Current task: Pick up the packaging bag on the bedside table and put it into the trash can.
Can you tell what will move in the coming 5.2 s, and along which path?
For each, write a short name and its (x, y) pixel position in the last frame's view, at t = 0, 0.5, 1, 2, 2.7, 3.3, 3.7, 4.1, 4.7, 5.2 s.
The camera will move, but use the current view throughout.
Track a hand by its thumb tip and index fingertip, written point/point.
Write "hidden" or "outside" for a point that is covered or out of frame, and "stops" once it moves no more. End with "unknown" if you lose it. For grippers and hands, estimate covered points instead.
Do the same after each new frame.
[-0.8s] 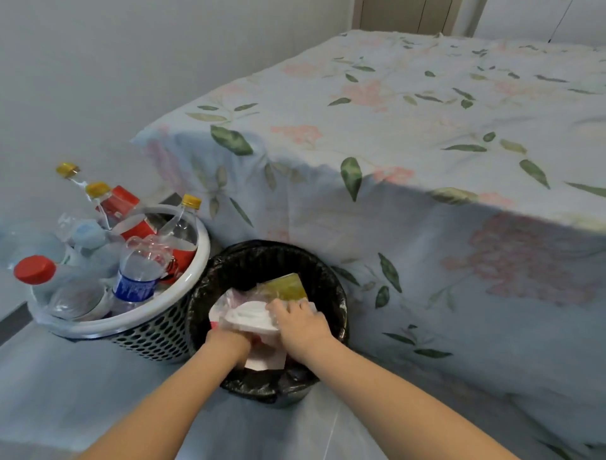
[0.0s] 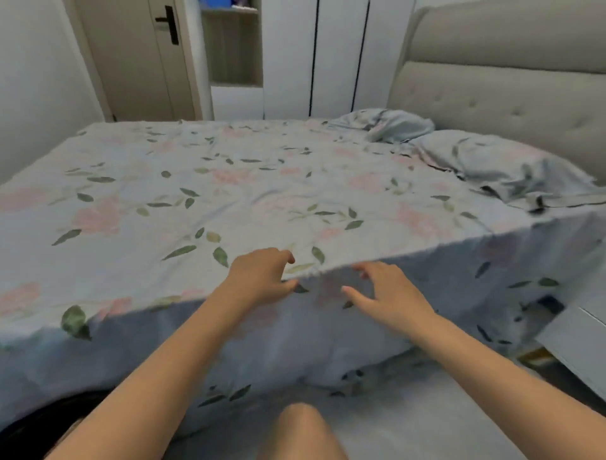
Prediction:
blue and yellow snack bags: hidden outside outside outside outside outside (604, 242) (469, 262) outside outside
clear plastic wrapper: hidden hidden outside outside outside outside outside (489, 271) outside outside
left hand: (297, 277)/(294, 256) outside outside outside outside outside outside (490, 268)/(471, 266) outside outside
right hand: (342, 285)/(351, 264) outside outside outside outside outside outside (476, 261)/(483, 228) (61, 442)/(79, 401) outside

